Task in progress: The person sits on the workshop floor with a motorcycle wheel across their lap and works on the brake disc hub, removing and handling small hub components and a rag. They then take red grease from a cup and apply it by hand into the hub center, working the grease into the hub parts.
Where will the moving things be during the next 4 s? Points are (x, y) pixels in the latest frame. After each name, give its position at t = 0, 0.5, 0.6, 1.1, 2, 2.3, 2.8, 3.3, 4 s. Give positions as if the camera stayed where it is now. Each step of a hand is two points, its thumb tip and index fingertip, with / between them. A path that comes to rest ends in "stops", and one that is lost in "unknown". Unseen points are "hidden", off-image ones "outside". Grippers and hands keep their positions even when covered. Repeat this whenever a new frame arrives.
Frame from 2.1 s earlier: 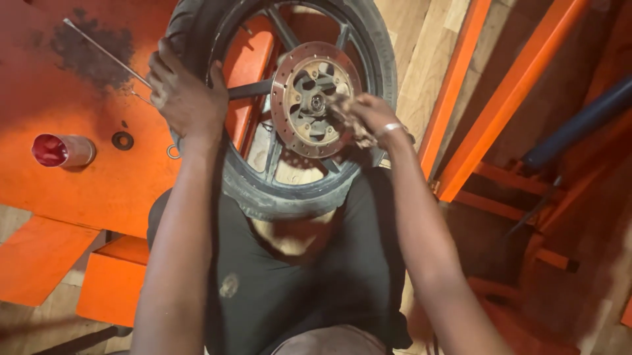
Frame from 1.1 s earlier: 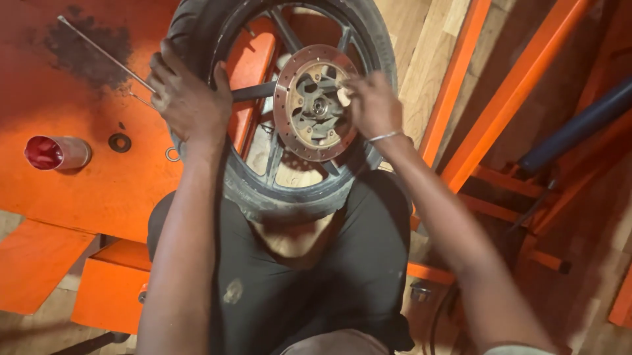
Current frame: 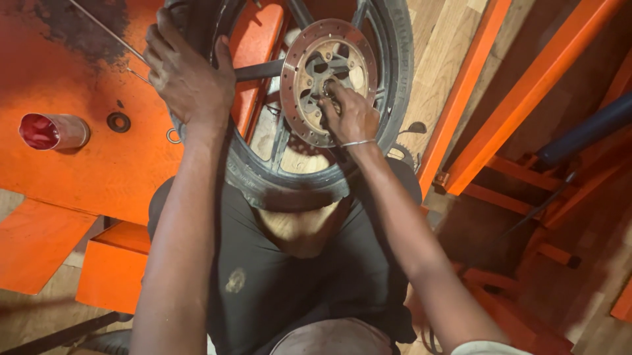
dirty beige rag: (327, 106) (347, 118) (349, 112) (330, 99) (329, 108) (327, 107) (332, 102) (328, 104) (327, 94)
left hand: (221, 42)/(155, 13) (223, 44)/(157, 14) (224, 42)/(157, 12) (221, 41)/(151, 8) (218, 41)/(151, 13) (219, 39)/(154, 12) (218, 39)/(151, 12) (218, 36)/(149, 11) (214, 29)/(146, 3)
right hand: (322, 101)/(331, 85) (338, 109)/(346, 87) (350, 96)/(357, 86) (329, 98)/(325, 85) (324, 106)/(322, 80) (329, 88)/(331, 73) (329, 92)/(327, 79) (328, 95)/(328, 81) (326, 79)/(331, 72)

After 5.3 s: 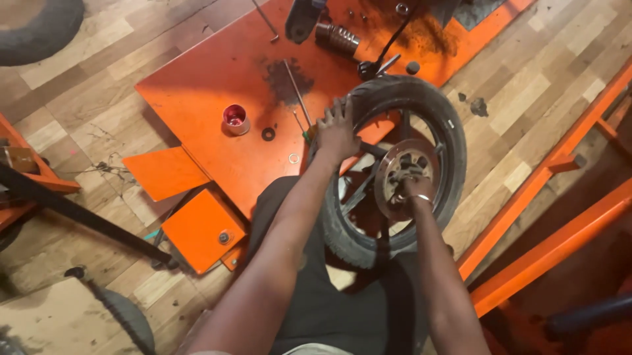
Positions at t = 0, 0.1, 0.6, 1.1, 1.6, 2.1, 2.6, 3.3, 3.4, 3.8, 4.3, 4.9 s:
dirty beige rag: (405, 187) (406, 186) (419, 171) (414, 167) (417, 176) (406, 183) (412, 175) (418, 185) (418, 180) (408, 178) (411, 177) (411, 183)
left hand: (360, 138)/(347, 95) (359, 137)/(351, 96) (380, 149)/(380, 138) (381, 147)/(380, 129) (362, 139)/(356, 105) (348, 153)/(352, 108) (357, 151)/(355, 106) (363, 154)/(360, 104) stops
right hand: (404, 180)/(405, 179) (409, 180)/(410, 174) (420, 164)/(423, 156) (416, 167)/(416, 151) (416, 165)/(418, 165) (411, 176)/(411, 169) (417, 172)/(420, 168) (419, 177)/(420, 169) (417, 178)/(417, 166) (408, 173)/(411, 163) (408, 188)/(412, 171) (412, 182)/(417, 171)

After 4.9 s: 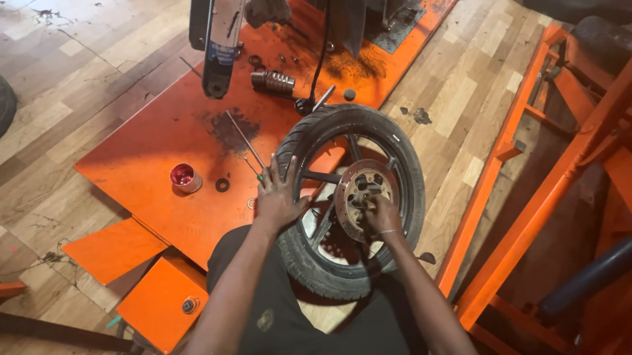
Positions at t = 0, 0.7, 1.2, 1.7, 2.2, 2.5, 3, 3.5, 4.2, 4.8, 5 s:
dirty beige rag: (367, 211) (366, 207) (368, 210) (368, 209) (370, 209) (368, 218) (417, 251) outside outside outside outside
left hand: (309, 199)/(292, 156) (308, 198)/(291, 156) (307, 200)/(292, 156) (311, 200)/(295, 156) (311, 202)/(295, 156) (310, 208)/(297, 157) (356, 317)/(345, 311) (410, 342)/(405, 344) outside outside outside/(617, 320)
right hand: (368, 209)/(369, 197) (361, 212)/(364, 197) (372, 213)/(368, 201) (366, 197)/(368, 195) (366, 203)/(369, 195) (365, 214)/(372, 210) (435, 239)/(427, 233) outside/(457, 328) outside/(619, 352) outside outside

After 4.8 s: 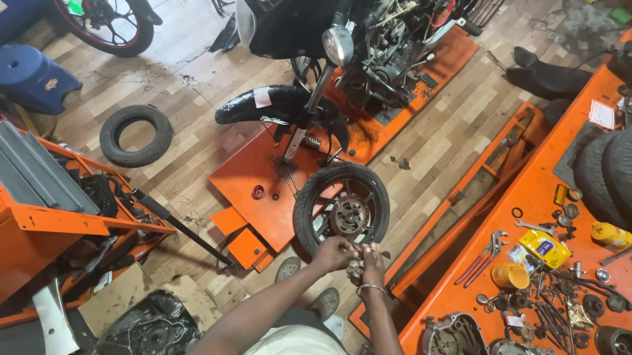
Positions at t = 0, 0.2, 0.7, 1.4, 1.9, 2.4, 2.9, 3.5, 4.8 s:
dirty beige rag: (357, 266) (360, 259) (357, 236) (358, 237) (356, 235) (357, 231) (365, 249) (370, 248) (386, 251)
left hand: (355, 255)/(348, 252) (354, 251)/(352, 244) (348, 233)/(344, 234) (356, 224)/(359, 222) (354, 215)/(363, 225) (360, 233)/(360, 225) (370, 229)/(380, 237) (368, 250)/(377, 245) (376, 233)/(364, 232)
right hand: (368, 248)/(362, 245) (376, 243)/(370, 239) (347, 249)/(364, 226) (365, 235)/(365, 227) (360, 219)/(366, 200) (360, 230)/(366, 217) (362, 240)/(372, 222) (363, 242)/(363, 242) (401, 240)/(389, 238)

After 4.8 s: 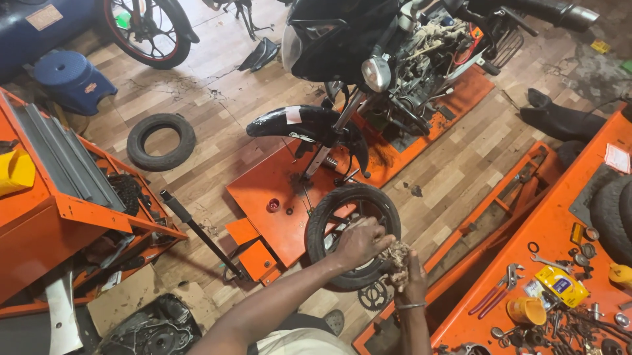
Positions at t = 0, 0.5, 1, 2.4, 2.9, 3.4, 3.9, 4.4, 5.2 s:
dirty beige rag: (397, 262) (400, 244) (393, 264) (392, 234) (396, 232) (409, 234) (405, 235) (405, 238) (388, 225)
small metal hub ring: hidden hidden (397, 246) (396, 221) (392, 222) (398, 231) (394, 232) (387, 226) (376, 216)
left hand: (390, 242)/(378, 240) (393, 250)/(397, 228) (396, 255)/(402, 247) (384, 225)/(384, 215) (387, 230)/(390, 217) (399, 243)/(400, 225) (404, 250)/(404, 223) (403, 253)/(408, 221) (389, 230)/(385, 218)
right hand: (412, 252)/(400, 249) (418, 255)/(399, 237) (411, 255)/(412, 237) (389, 226)/(396, 213) (389, 228)/(399, 220) (399, 231)/(406, 226) (398, 232)/(406, 228) (429, 226)/(409, 219) (380, 236)/(402, 206)

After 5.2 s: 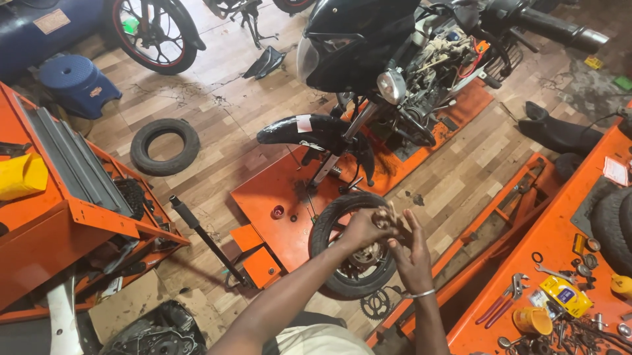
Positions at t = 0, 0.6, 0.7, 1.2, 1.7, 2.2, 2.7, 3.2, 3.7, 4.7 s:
dirty beige rag: (395, 229) (420, 229) (403, 224) (397, 239) (397, 223) (407, 238) (423, 253) (413, 241) (399, 249) (396, 245)
small metal hub ring: (382, 220) (383, 219) (383, 219) (384, 218) (354, 191) (371, 215) (383, 225) (382, 216) (386, 232) (396, 231)
left hand: (395, 234)/(391, 222) (395, 226)/(403, 227) (396, 230)/(404, 230) (393, 231)/(389, 215) (369, 195)/(367, 193) (388, 228)/(385, 218) (394, 229)/(396, 219) (392, 225)/(392, 209) (395, 247)/(393, 230) (394, 235)/(397, 232)
right hand: (389, 239)/(409, 210) (417, 235)/(422, 222) (410, 235)/(414, 224) (407, 229)/(401, 230) (418, 241)/(421, 237) (419, 247)/(420, 239) (439, 259)/(434, 245) (438, 261)/(435, 253) (386, 257)/(398, 238) (406, 244)/(400, 231)

